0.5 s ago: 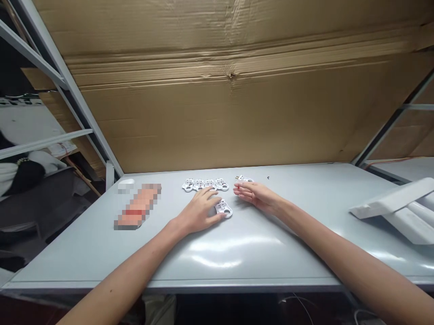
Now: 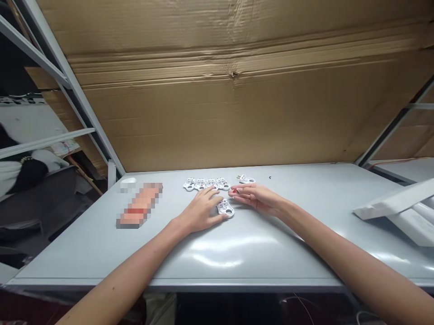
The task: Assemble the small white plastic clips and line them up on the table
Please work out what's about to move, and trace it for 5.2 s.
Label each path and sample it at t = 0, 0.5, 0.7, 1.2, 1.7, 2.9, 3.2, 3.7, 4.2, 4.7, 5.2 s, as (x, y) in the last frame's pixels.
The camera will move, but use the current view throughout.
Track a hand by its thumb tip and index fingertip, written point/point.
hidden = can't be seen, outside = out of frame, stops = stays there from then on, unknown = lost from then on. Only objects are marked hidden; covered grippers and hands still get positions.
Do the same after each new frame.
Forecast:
white plastic clip: (226, 209) (225, 208) (223, 207) (224, 208) (225, 208) (236, 187) (234, 184) stops
small red insert: (232, 191) (231, 190) (232, 189) (225, 199) hidden hidden hidden hidden hidden hidden hidden
left hand: (228, 218)/(225, 205) (227, 215)/(226, 201) (224, 213)/(223, 200) (223, 214)/(224, 200) (223, 214)/(223, 198) (216, 204)/(217, 195) (215, 203)/(217, 195) (216, 204)/(214, 192) (216, 204)/(213, 193) (212, 200)/(209, 190) (208, 199)/(202, 187)
right hand: (236, 191)/(233, 190) (233, 191)/(229, 193) (232, 188)/(230, 191) (228, 203)/(225, 205) (228, 201)/(223, 207) (241, 193)/(237, 192) (239, 190)/(234, 192) (231, 197)/(230, 188) (231, 201)/(233, 200) (235, 198)/(229, 184) (238, 193)/(231, 183)

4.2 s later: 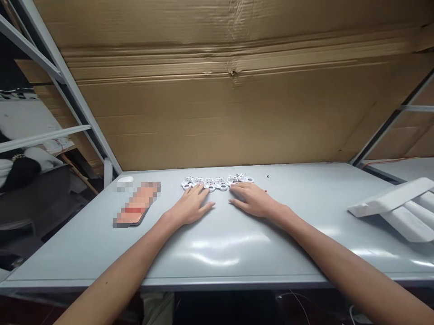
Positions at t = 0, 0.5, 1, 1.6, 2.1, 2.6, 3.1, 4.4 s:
white plastic clip: (245, 179) (245, 179) (245, 179) (247, 179) (246, 178) (249, 176) (225, 205) (228, 203)
small red insert: (266, 190) hidden hidden hidden hidden hidden (244, 182) (232, 187)
left hand: (214, 203)/(212, 192) (211, 199)/(207, 189) (207, 197)/(201, 186) (207, 197)/(202, 187) (210, 198)/(205, 190) (209, 197)/(206, 190) (209, 196)/(211, 188) (218, 205)/(220, 199)
right hand: (230, 199)/(232, 199) (234, 197)/(228, 183) (236, 192)/(230, 182) (246, 184)/(246, 175) (244, 183)/(241, 174) (245, 181)/(240, 173) (247, 186)/(241, 184) (233, 189)/(229, 189)

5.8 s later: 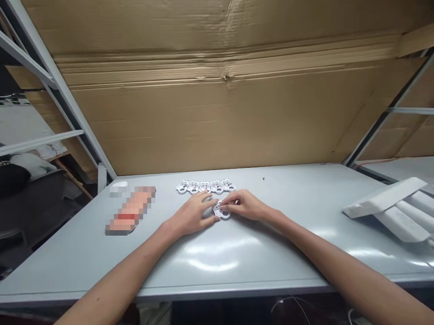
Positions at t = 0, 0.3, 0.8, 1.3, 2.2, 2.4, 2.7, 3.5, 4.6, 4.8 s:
right hand: (223, 208)/(220, 212) (223, 207)/(222, 212) (225, 211)/(228, 220) (227, 211)/(228, 219) (227, 211)/(224, 216) (228, 211)/(224, 216) (227, 211)/(223, 216) (229, 211)/(225, 216) (226, 218)/(215, 201) (226, 220)/(218, 208)

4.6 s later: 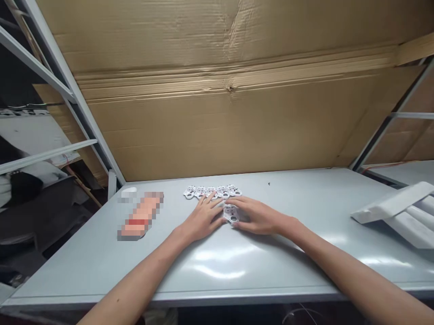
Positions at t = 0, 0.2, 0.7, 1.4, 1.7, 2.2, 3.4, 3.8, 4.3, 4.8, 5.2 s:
white plastic clip: (231, 214) (231, 214) (231, 213) (247, 190) (247, 189) (247, 190) (243, 186) (248, 188) (245, 186) (249, 188) (249, 188)
left hand: (226, 219)/(230, 209) (229, 223)/(232, 209) (227, 220)/(226, 214) (207, 202)/(207, 194) (206, 202)/(203, 191) (205, 201)/(203, 194) (215, 206)/(213, 196) (219, 209)/(217, 196) (217, 207)/(212, 194) (225, 222)/(225, 213) (224, 221)/(225, 212)
right hand: (235, 223)/(223, 206) (235, 225)/(225, 213) (236, 222)/(225, 206) (251, 194)/(243, 187) (249, 193)/(241, 186) (245, 199)/(240, 192) (235, 208)/(228, 195) (233, 210)/(226, 195) (235, 204)/(230, 192) (234, 217)/(225, 212) (234, 224)/(225, 210)

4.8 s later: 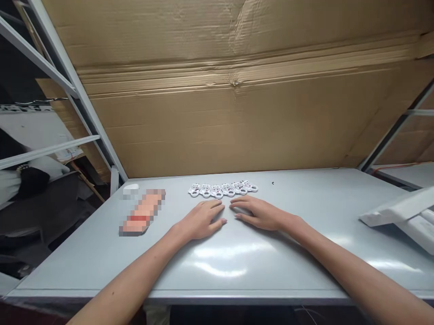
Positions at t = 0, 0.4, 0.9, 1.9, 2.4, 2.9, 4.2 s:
white plastic clip: (194, 190) (194, 190) (194, 190) (194, 189) (226, 214) stops
left hand: (227, 221)/(227, 213) (226, 220)/(227, 211) (225, 219)/(227, 212) (201, 192)/(197, 177) (230, 229)/(227, 198) (234, 227)/(231, 211) (230, 226)/(229, 208)
right hand: (236, 217)/(227, 211) (236, 224)/(227, 209) (234, 223)/(228, 209) (237, 224)/(230, 211) (241, 208)/(233, 205) (235, 215)/(228, 218) (258, 183)/(255, 180)

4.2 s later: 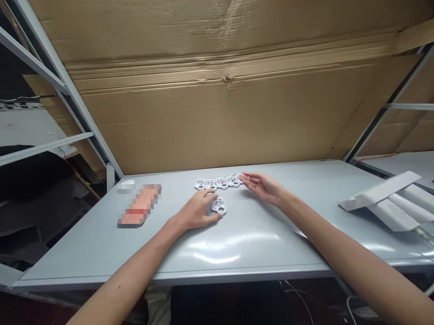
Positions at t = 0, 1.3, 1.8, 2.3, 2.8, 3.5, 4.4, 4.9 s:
white plastic clip: (219, 207) (189, 184) (184, 183) stops
white plastic clip: (200, 183) (200, 183) (199, 189) (209, 194) (220, 203) (220, 204) (219, 204) (195, 185)
small red insert: (242, 174) (260, 184) stops
small red insert: hidden hidden hidden hidden hidden (239, 172) (234, 180) (236, 179)
left hand: (222, 216)/(221, 199) (193, 188)/(194, 179) (203, 195)/(202, 186) (214, 203)/(208, 189) (225, 214)/(219, 200) (224, 213)/(219, 200) (225, 215)/(225, 195) (200, 190)/(201, 178)
right hand: (248, 175)/(245, 172) (228, 208)/(223, 205) (229, 208)/(223, 204) (229, 202)/(223, 199) (225, 204)/(221, 205) (240, 173)/(239, 175) (242, 179)/(238, 178) (241, 177)/(236, 176)

